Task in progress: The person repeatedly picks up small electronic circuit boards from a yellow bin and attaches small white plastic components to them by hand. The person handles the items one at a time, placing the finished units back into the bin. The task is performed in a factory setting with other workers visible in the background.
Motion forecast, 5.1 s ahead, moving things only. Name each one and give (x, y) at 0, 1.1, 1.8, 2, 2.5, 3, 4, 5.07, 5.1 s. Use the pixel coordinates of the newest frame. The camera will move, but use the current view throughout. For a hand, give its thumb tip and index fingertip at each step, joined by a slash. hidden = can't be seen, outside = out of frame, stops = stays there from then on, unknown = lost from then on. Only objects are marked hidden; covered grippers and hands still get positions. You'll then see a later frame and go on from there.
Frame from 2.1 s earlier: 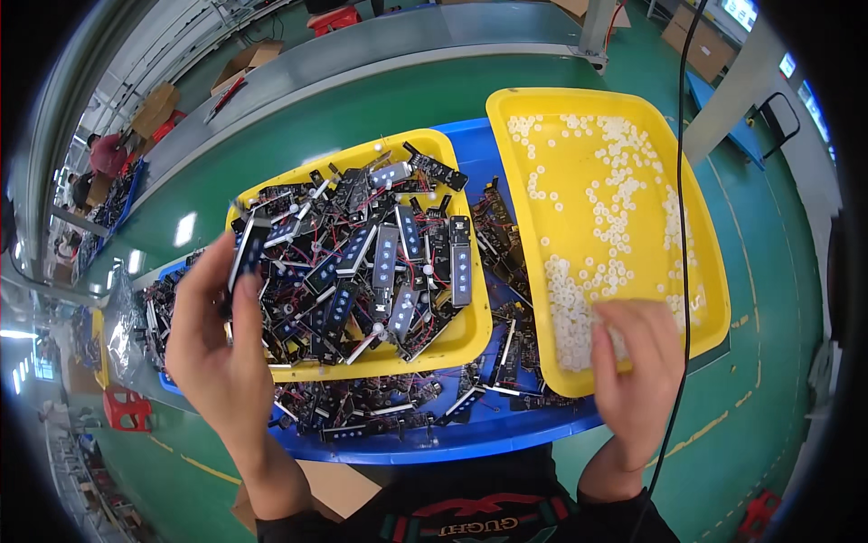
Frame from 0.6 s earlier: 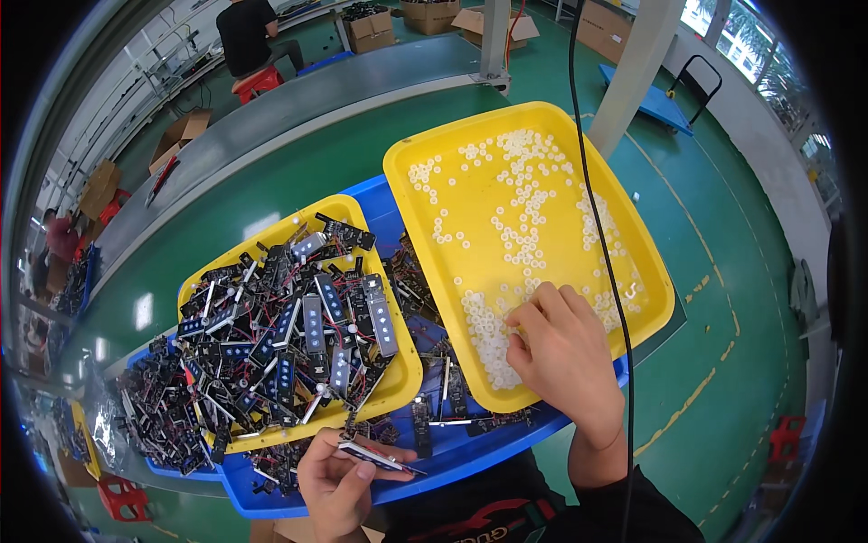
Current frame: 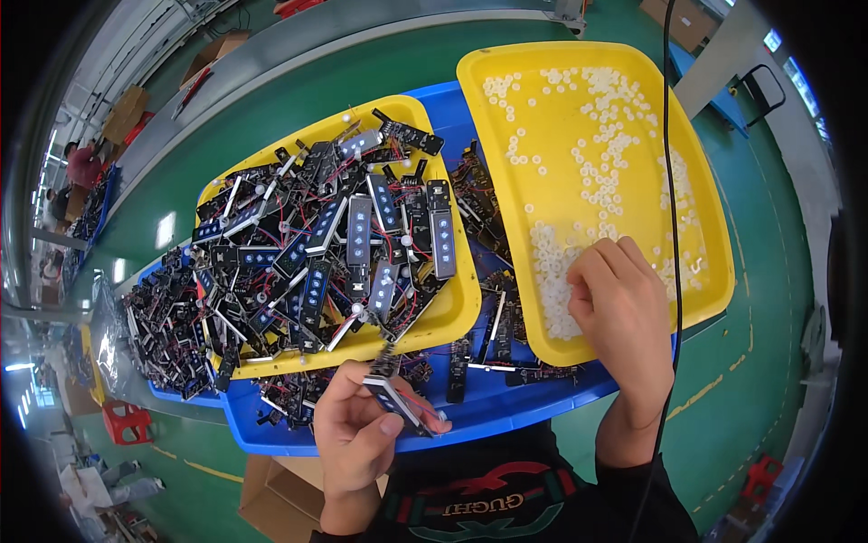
black circuit board with display: (393, 400) (368, 409) (370, 420) (378, 410) (298, 367) (252, 200) (245, 243) stops
small white plastic cap: hidden (445, 420) (445, 438) (447, 435) (364, 385) hidden hidden hidden hidden
left hand: (396, 411)/(388, 389) (431, 438)/(396, 408) (445, 446)/(419, 421) (445, 442)/(423, 420) (332, 381)/(306, 341) (246, 223)/(231, 183) (444, 385)/(439, 357) (427, 397)/(426, 374) (426, 397)/(427, 372)
right hand: (586, 291)/(589, 281) (450, 434)/(474, 412) (443, 455)/(467, 433) (442, 453)/(463, 427) (498, 395)/(507, 373) (597, 294)/(605, 268) (627, 271)/(627, 264) (503, 393)/(492, 379) (501, 388)/(491, 374)

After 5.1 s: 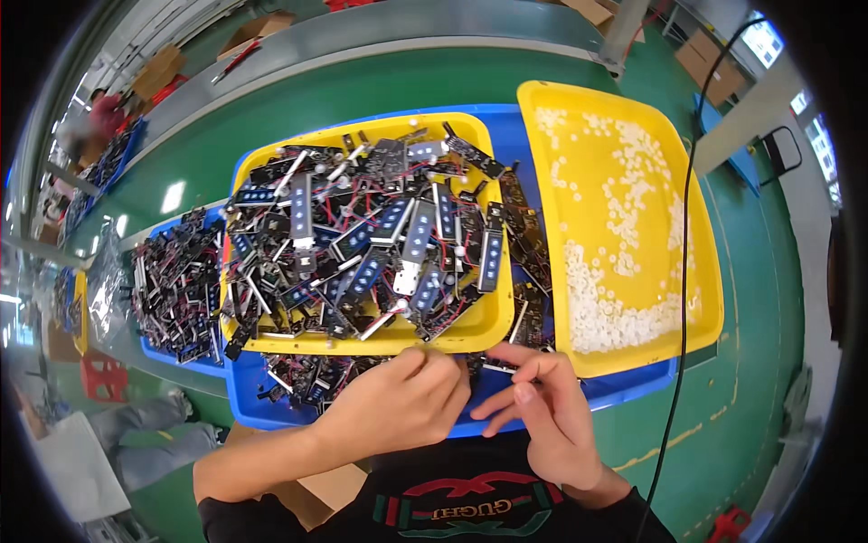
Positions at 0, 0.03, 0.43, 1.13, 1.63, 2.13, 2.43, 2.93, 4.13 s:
black circuit board with display: hidden hidden hidden (320, 359) (393, 375) (402, 358) (393, 364) (390, 375) (318, 344)
small white plastic cap: hidden hidden hidden hidden hidden (478, 399) (477, 394) (476, 393) (400, 361)
left hand: (439, 392)/(441, 370) (437, 391)/(442, 368) (427, 390)/(441, 362) (314, 390)/(287, 324) (379, 403)/(403, 319) (419, 403)/(422, 349) (439, 412)/(427, 367) (463, 419)/(441, 382) (386, 365)/(368, 340)
right hand: (517, 392)/(508, 378) (515, 388)/(507, 374) (500, 377)/(494, 365) (490, 379)/(498, 363) (480, 407)/(482, 385) (475, 411)/(481, 388) (475, 406)/(482, 387) (473, 406)/(494, 382) (551, 362)/(562, 346)

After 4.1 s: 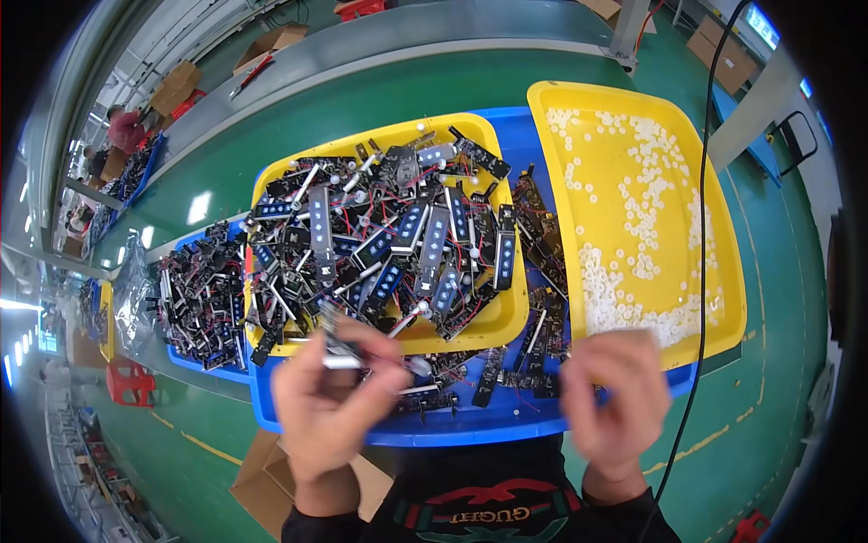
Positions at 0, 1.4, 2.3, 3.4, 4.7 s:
black circuit board with display: (340, 350) (360, 157) stops
black circuit board with display: hidden hidden (442, 378) (498, 387) (463, 413)
small white plastic cap: (419, 367) (361, 115) stops
yellow tray of white caps: (637, 224) (637, 224) (627, 246) stops
left hand: (405, 371)/(388, 346) (448, 374)/(449, 357) (419, 370)/(433, 349) (484, 418)/(473, 372) (492, 411)/(488, 382)
right hand: (571, 367)/(580, 351) (617, 327)/(627, 305) (609, 327)/(618, 323) (498, 408)/(500, 390) (500, 401)/(504, 380)

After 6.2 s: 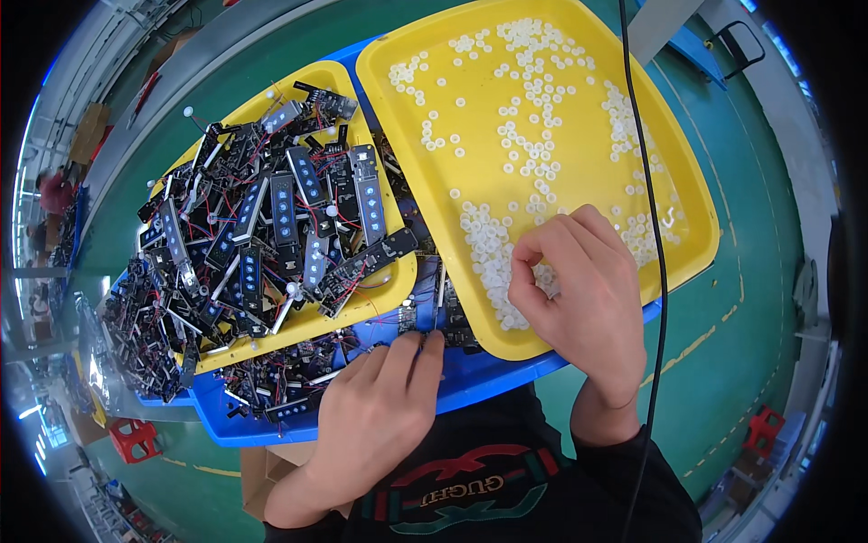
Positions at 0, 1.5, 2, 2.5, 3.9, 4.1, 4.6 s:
black circuit board with display: hidden (329, 386) (333, 387) (335, 391) (323, 109) (330, 115) (334, 124)
left hand: (413, 378)/(429, 340) (252, 330)/(295, 324) (245, 334)/(293, 327) (248, 346)/(298, 339) (298, 79)/(284, 63) (296, 94)/(296, 92) (402, 357)/(380, 315)
right hand: (532, 263)/(539, 262) (408, 380)/(393, 361) (405, 396)/(393, 375) (400, 401)/(407, 376) (499, 265)/(515, 215) (511, 260)/(523, 224) (525, 264)/(525, 252)

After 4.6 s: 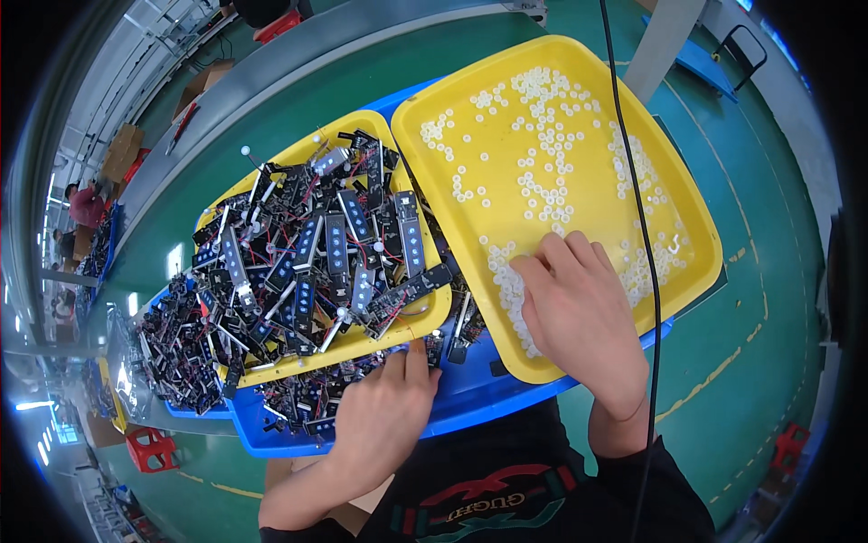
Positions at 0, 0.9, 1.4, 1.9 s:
black circuit board with display: (433, 352) (438, 379) (414, 385) (416, 395)
left hand: (434, 379)/(415, 341) (422, 390)/(419, 380) (409, 388)/(390, 368) (397, 378)/(372, 345)
right hand: (543, 294)/(542, 283) (536, 287)/(543, 281) (552, 283)/(550, 273) (458, 392)/(447, 369)

